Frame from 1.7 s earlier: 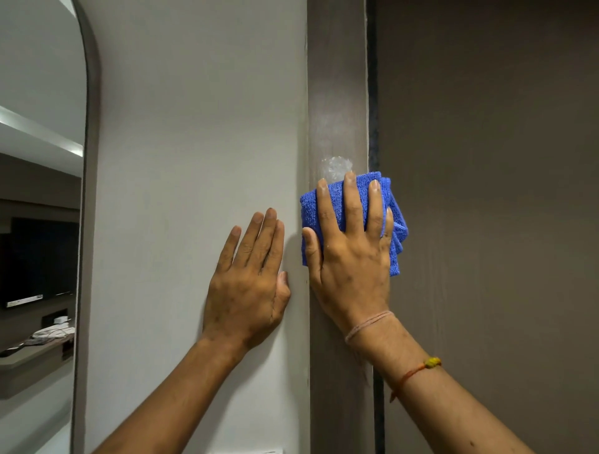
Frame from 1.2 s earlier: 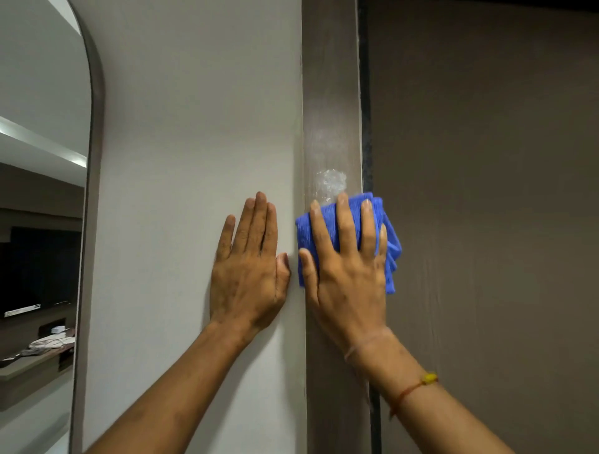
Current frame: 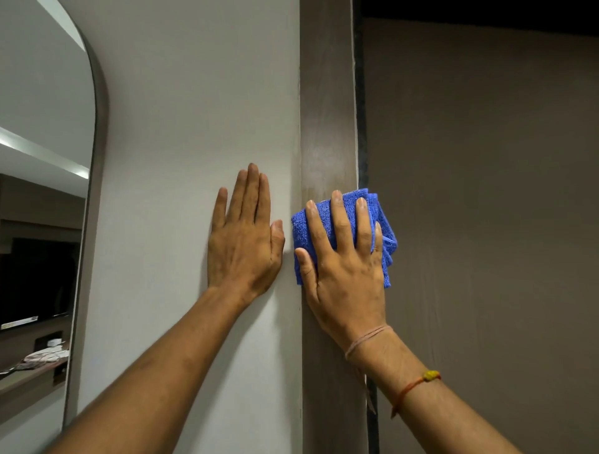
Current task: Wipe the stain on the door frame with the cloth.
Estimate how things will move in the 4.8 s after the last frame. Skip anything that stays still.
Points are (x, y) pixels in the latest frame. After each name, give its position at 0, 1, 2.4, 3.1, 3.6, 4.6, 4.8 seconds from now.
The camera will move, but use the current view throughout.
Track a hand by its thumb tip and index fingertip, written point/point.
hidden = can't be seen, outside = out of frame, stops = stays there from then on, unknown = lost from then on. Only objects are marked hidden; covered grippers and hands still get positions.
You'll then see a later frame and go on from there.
blue cloth: (343, 239) (343, 245) (341, 188) (341, 208) (339, 201) (517, 443) outside
left hand: (277, 218)/(258, 170) (281, 225)/(263, 178) (274, 232)/(260, 187) (273, 239)/(260, 194) (270, 241)/(259, 195) (543, 448)/(533, 434) outside
right hand: (300, 247)/(317, 207) (301, 255)/(312, 217) (297, 192)/(310, 152) (296, 217)/(311, 175) (286, 206)/(303, 165) outside/(552, 382) outside

